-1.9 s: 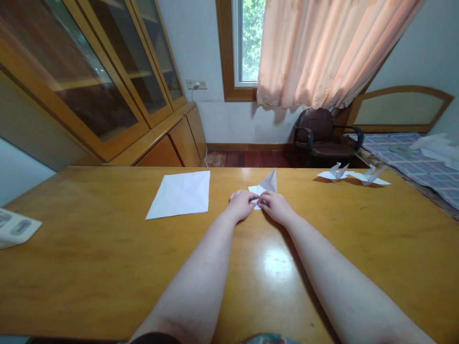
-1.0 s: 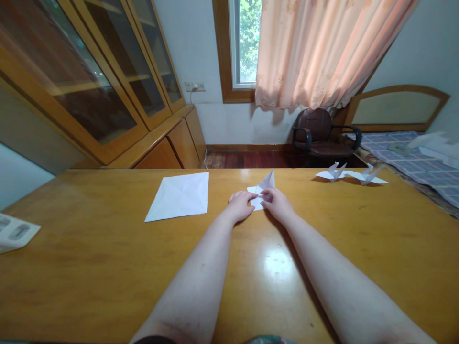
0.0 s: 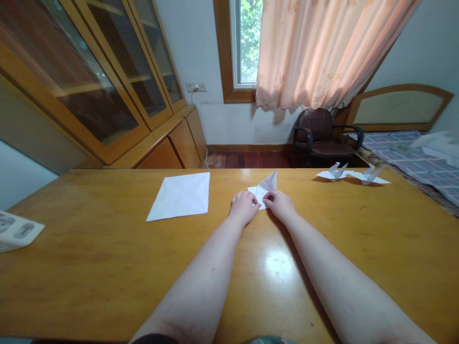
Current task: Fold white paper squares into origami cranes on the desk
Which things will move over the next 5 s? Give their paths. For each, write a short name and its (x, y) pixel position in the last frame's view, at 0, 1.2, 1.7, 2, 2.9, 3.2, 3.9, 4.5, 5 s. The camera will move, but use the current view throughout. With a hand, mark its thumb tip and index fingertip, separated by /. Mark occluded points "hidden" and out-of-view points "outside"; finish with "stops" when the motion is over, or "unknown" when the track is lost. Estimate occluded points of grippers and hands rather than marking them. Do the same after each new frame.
partly folded white paper crane: (263, 192) (263, 191) (266, 199) (262, 207) (263, 204) stops
left hand: (260, 205)/(256, 204) (258, 205)/(258, 201) (260, 201)/(260, 201) (255, 200)/(254, 192) (255, 201)/(257, 200) (262, 209)/(264, 198) (257, 202)/(260, 199) stops
right hand: (265, 200)/(264, 201) (265, 201)/(265, 199) (270, 194)/(270, 196) (265, 194)/(265, 200) (267, 198)/(270, 193) (268, 197)/(267, 198) (265, 199)/(263, 191) (265, 199)/(262, 186) (263, 199)/(259, 194)

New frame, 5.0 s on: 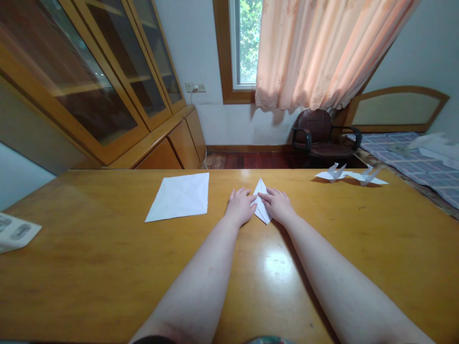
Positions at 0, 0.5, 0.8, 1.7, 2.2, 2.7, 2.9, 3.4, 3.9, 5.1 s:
left hand: (256, 204)/(258, 198) (252, 199)/(253, 200) (257, 203)/(258, 195) (262, 209)/(268, 207) (264, 212)/(267, 205) (265, 212)/(267, 201) (266, 213)/(267, 200) (260, 205)/(259, 203) (258, 203)/(256, 193) (258, 207)/(258, 200)
right hand: (263, 199)/(258, 194) (263, 199)/(258, 194) (262, 200)/(259, 195) (266, 198)/(268, 195) (267, 197)/(269, 195) (273, 198)/(271, 194) (275, 198)/(272, 194) (275, 199)/(269, 197) (267, 199)/(264, 199) (267, 197)/(267, 188)

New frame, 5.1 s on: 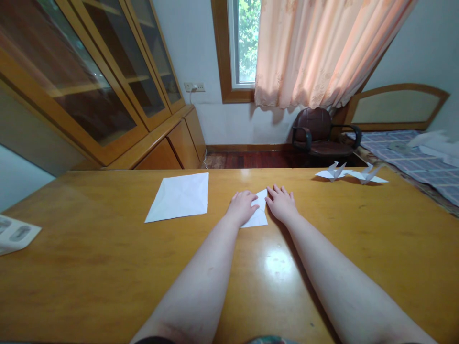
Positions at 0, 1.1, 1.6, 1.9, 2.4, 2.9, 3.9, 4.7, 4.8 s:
partly folded white paper crane: (257, 209) (256, 205) (262, 203) (261, 198) (257, 199) (258, 206) (263, 204) stops
left hand: (259, 206)/(258, 200) (251, 196)/(248, 196) (260, 197)/(262, 190) (259, 201)/(260, 184) (252, 192)/(241, 175) (253, 202)/(250, 183) (268, 226)/(264, 198) (269, 226)/(271, 207) (269, 226)/(271, 207)
right hand: (267, 197)/(267, 187) (259, 201)/(258, 204) (266, 190)/(265, 203) (263, 197)/(260, 197) (263, 194)/(262, 194) (264, 200)/(265, 200) (268, 196)/(264, 195) stops

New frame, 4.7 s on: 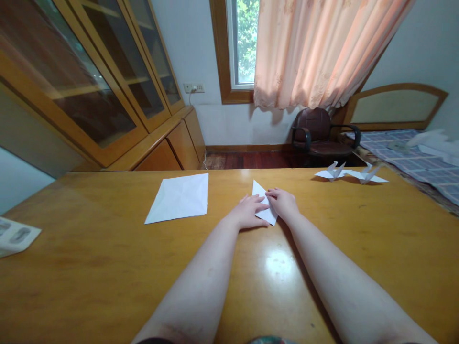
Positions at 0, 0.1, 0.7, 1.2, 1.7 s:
left hand: (269, 227)/(271, 208) (269, 227)/(271, 208) (262, 207)/(264, 209) (256, 200)/(256, 197) (255, 201)/(256, 204)
right hand: (268, 196)/(265, 195) (268, 196)/(265, 195) (274, 187)/(266, 191) (264, 203)/(260, 196) (267, 198)/(265, 199)

